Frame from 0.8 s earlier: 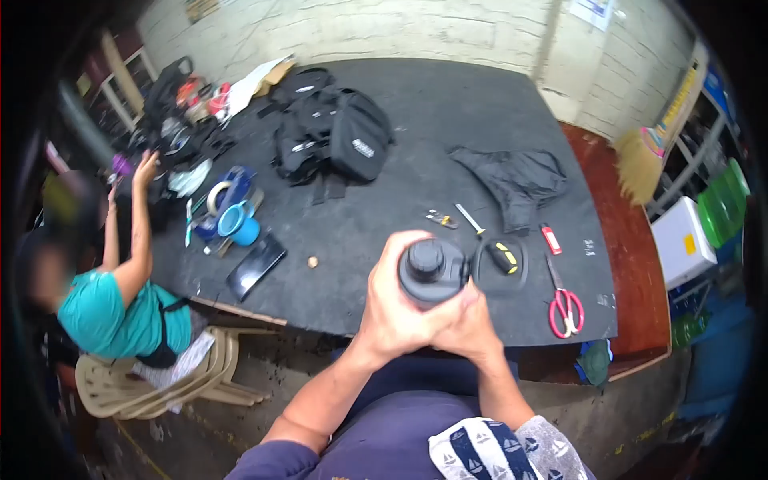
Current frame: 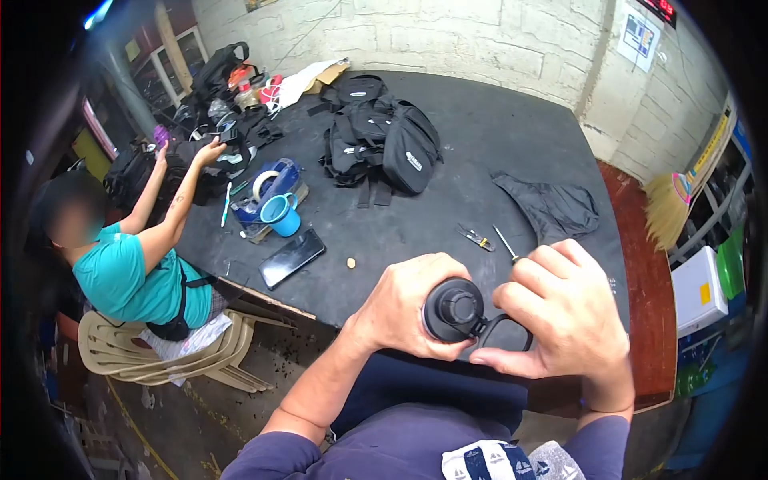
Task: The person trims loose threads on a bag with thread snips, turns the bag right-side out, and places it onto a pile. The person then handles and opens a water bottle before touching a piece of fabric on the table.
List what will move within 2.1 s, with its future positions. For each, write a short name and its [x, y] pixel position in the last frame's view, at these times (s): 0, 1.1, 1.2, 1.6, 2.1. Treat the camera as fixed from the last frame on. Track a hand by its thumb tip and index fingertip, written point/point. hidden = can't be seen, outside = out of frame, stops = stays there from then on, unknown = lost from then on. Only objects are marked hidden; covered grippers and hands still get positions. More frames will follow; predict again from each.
pale blue water bottle with black lid: [452, 312] [335, 172] [333, 172] [325, 169] [328, 166]
black fabric piece: [550, 206] [553, 207] [549, 205] [468, 248] [456, 260]
left hand: [467, 331]/[467, 284] [338, 125]/[304, 128] [333, 122]/[298, 127] [326, 125]/[290, 126] [327, 138]/[285, 126]
right hand: [480, 351]/[509, 300] [562, 218]/[560, 236] [562, 198]/[557, 213] [477, 284]/[484, 295] [527, 303]/[529, 298]

